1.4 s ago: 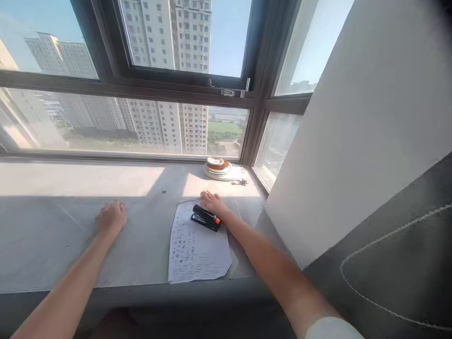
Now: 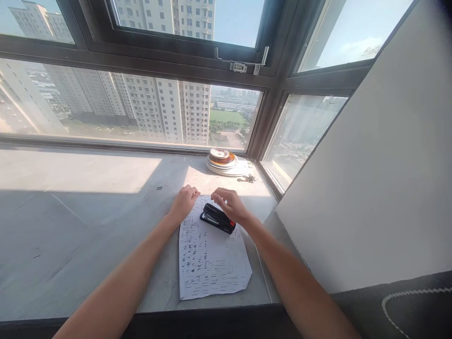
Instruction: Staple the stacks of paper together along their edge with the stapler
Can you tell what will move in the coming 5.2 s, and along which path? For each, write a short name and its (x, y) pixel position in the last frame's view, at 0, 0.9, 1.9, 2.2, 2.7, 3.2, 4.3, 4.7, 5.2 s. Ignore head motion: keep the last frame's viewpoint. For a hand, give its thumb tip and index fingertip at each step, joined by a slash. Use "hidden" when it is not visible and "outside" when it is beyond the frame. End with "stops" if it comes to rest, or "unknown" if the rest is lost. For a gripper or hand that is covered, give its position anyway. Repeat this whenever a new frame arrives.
black stapler with orange button: (218, 219) (236, 187) (233, 204) (234, 204) (238, 203) (245, 201) (244, 200) (245, 199) (239, 200)
stack of handwritten paper: (213, 250) (212, 242) (210, 236) (215, 237) (215, 237) (216, 238) (216, 238) (216, 237) (217, 245)
right hand: (212, 194)/(215, 204) (238, 183)/(235, 185) (226, 191)/(235, 200) (229, 191)/(235, 201) (233, 190)/(239, 200) (232, 190)/(235, 202) (231, 190)/(233, 202) (229, 190)/(232, 201) (232, 185)/(237, 195)

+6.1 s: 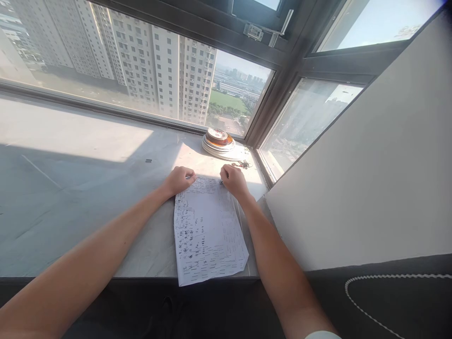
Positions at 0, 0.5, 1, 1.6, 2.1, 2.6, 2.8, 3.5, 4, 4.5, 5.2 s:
stack of handwritten paper: (209, 232) (209, 231) (209, 231) (209, 231) (209, 231) (209, 231) (209, 231) (209, 229) (209, 230) (211, 232) (199, 224)
left hand: (197, 176)/(192, 183) (196, 176)/(191, 184) (196, 176)/(189, 184) (197, 176)/(189, 184) (197, 176)/(189, 184) (196, 177)/(187, 183) (196, 176)/(188, 184) (196, 177)/(190, 184) (196, 177)/(191, 184) (197, 176)/(192, 183) (198, 177)/(200, 177)
right hand: (224, 170)/(226, 177) (225, 170)/(228, 182) (222, 171)/(225, 184) (221, 171)/(226, 184) (221, 171)/(225, 185) (222, 172)/(224, 185) (221, 172)/(223, 185) (220, 173)/(222, 185) (219, 173)/(221, 184) (217, 173)/(219, 181) (227, 167)/(234, 172)

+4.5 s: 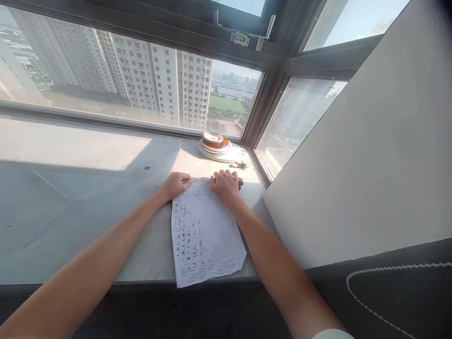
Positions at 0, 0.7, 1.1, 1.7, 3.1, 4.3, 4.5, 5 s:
black stapler with orange button: (230, 184) (231, 178) (230, 179) (228, 179) (227, 168) (198, 192) stops
stack of handwritten paper: (206, 234) (197, 226) stops
left hand: (193, 180)/(189, 187) (194, 181)/(197, 181) (201, 189)/(207, 181) (201, 189)/(208, 183) (199, 186)/(204, 185) (184, 165)/(187, 172) (184, 162)/(189, 175) (166, 156)/(187, 171)
right hand: (214, 176)/(216, 183) (222, 170)/(230, 174) (230, 165)/(234, 179) (230, 167)/(234, 180) (226, 170)/(227, 170) (199, 172)/(200, 187) stops

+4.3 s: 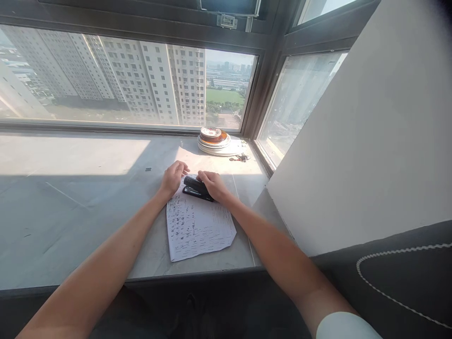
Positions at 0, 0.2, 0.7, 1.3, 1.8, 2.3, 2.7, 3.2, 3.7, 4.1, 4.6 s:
black stapler with orange button: (198, 188) (199, 188) (198, 190) (197, 182) (193, 175) (197, 192) stops
short strip of staples: hidden hidden hidden hidden hidden (176, 164) (193, 175) (194, 177) (199, 174) (231, 167) (235, 167)
left hand: (184, 163)/(188, 170) (182, 160)/(189, 172) (164, 156)/(187, 169) (163, 153)/(178, 160) (186, 165)/(189, 164) (184, 161)/(185, 164) (197, 175)/(193, 165) (198, 178)/(194, 169) (196, 176)/(193, 166) (149, 156)/(160, 163) (151, 173)/(152, 173)
right hand: (199, 169)/(201, 184) (198, 169)/(200, 186) (198, 170)/(202, 187) (202, 188)/(193, 181) (201, 177)/(189, 177) (197, 199)/(194, 191) (196, 175)/(195, 168) (195, 179)/(197, 178) (198, 176)/(199, 172) (233, 166)/(231, 168) (239, 169)/(237, 170)

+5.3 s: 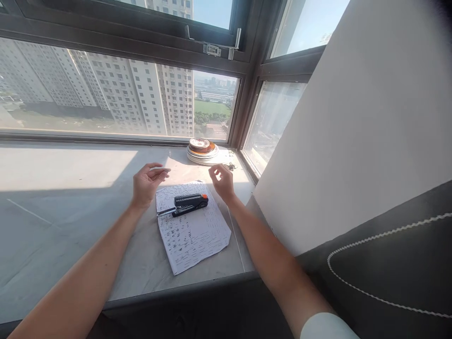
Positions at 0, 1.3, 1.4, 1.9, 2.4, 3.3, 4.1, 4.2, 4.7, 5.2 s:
black stapler with orange button: (190, 204) (198, 186) (198, 186) (198, 186) (195, 196) (160, 208) stops
stack of handwritten paper: (192, 230) (192, 230) (192, 230) (192, 230) (192, 230) (192, 230) (165, 240) (163, 240) (166, 239) (170, 240)
left hand: (168, 174)/(163, 167) (184, 186)/(186, 188) (185, 187)/(187, 188) (184, 188)/(189, 187) (190, 200)/(192, 186) (159, 169)/(165, 174) (96, 170)/(100, 184) (92, 168)/(99, 185) (109, 166)/(111, 182) (115, 165)/(114, 182)
right hand: (211, 170)/(210, 174) (199, 189)/(197, 183) (199, 189)/(196, 184) (199, 189)/(197, 184) (193, 200)/(189, 190) (230, 178)/(224, 179) (169, 191)/(158, 190) (164, 192)/(152, 190) (162, 195)/(150, 193) (166, 193)/(150, 190)

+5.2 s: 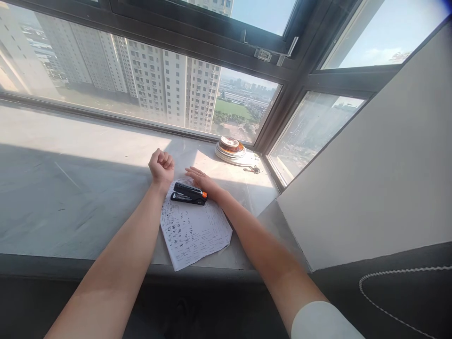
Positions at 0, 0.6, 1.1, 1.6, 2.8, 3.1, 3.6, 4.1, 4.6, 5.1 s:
black stapler with orange button: (189, 194) (189, 194) (216, 190) (244, 178) (241, 184) (240, 185) (238, 186) stops
stack of handwritten paper: (194, 225) (194, 225) (222, 229) (218, 224) (215, 233) stops
left hand: (163, 148)/(160, 163) (200, 161)/(195, 172) (211, 184)/(213, 183) (208, 180)/(210, 182) (223, 191)/(231, 184) (224, 193)/(230, 187) (225, 198)/(236, 197) stops
right hand: (196, 182)/(183, 176) (230, 184)/(222, 178) (217, 191)/(215, 187) (247, 179)/(241, 172) (236, 178)/(234, 182) (236, 176)/(237, 186) (236, 176)/(239, 186) (235, 175)/(240, 186) (233, 178)/(236, 187) (232, 178)/(235, 187)

